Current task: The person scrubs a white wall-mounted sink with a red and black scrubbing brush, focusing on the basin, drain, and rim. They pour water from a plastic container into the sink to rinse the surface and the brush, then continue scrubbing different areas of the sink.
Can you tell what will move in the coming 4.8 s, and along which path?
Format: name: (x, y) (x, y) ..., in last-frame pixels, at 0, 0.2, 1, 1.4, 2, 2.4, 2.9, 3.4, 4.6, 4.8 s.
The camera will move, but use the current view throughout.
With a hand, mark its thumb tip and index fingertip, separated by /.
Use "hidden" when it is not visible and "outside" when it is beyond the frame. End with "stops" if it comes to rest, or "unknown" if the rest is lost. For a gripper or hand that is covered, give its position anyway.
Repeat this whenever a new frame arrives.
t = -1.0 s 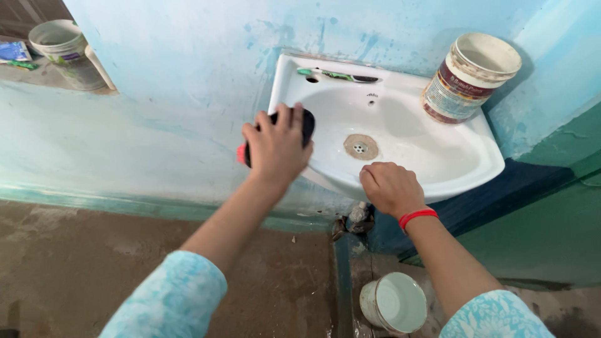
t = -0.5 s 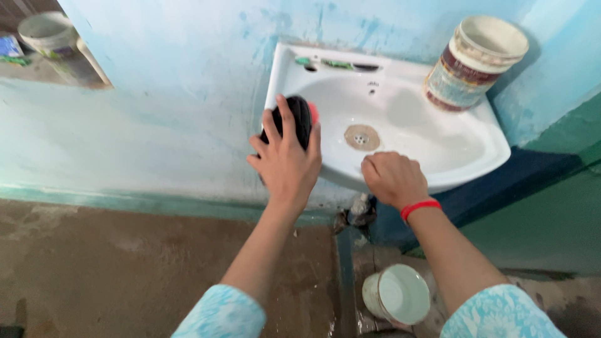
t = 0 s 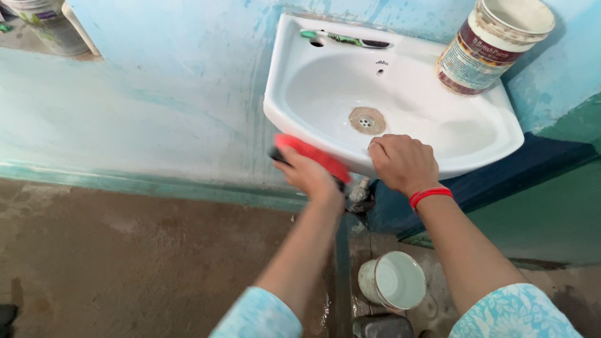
red and black scrubbing brush: (311, 161) (287, 143) (287, 124) (294, 130) (279, 115) (268, 84) (283, 56) (278, 108) (278, 103) (264, 89)
left hand: (281, 147)/(275, 155) (269, 131)/(251, 145) (306, 120)/(254, 121) (320, 128)/(287, 88) (307, 117)/(285, 73) (296, 92)/(280, 44) (297, 51)/(273, 30) (280, 82)/(266, 78) (277, 73)/(265, 77) (257, 51)/(281, 66)
right hand: (377, 147)/(376, 158) (377, 146)/(378, 158) (375, 147)/(377, 160) (378, 152)/(377, 164) (381, 149)/(379, 159) (380, 149)/(380, 157) (283, 93)/(291, 84) (289, 86)/(327, 90) (292, 88)/(329, 92) (299, 74)/(314, 78)

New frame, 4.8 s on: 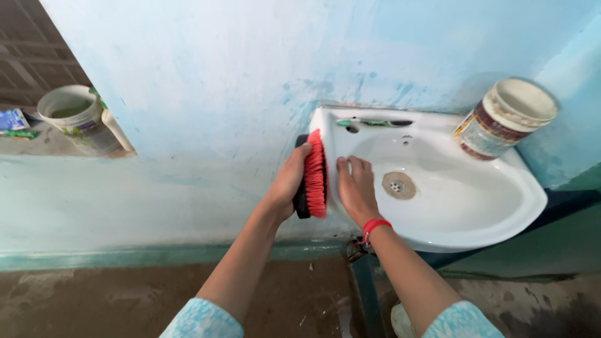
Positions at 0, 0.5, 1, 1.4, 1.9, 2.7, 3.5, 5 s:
red and black scrubbing brush: (312, 175) (378, 168) (346, 155) (347, 163) (344, 157) (438, 225) (403, 219) (334, 129)
left hand: (306, 146)/(323, 151) (344, 157)/(321, 145) (318, 151)/(317, 146) (310, 149)/(315, 153) (307, 154)/(297, 153) (338, 161)/(314, 149) (335, 158)/(315, 154) (307, 134)/(303, 144)
right hand: (340, 157)/(348, 155) (368, 166)/(381, 138) (340, 149)/(347, 127) (337, 159)/(344, 132) (332, 158)/(339, 130) (415, 220)/(417, 223) (384, 217)/(379, 206) (326, 147)/(324, 120)

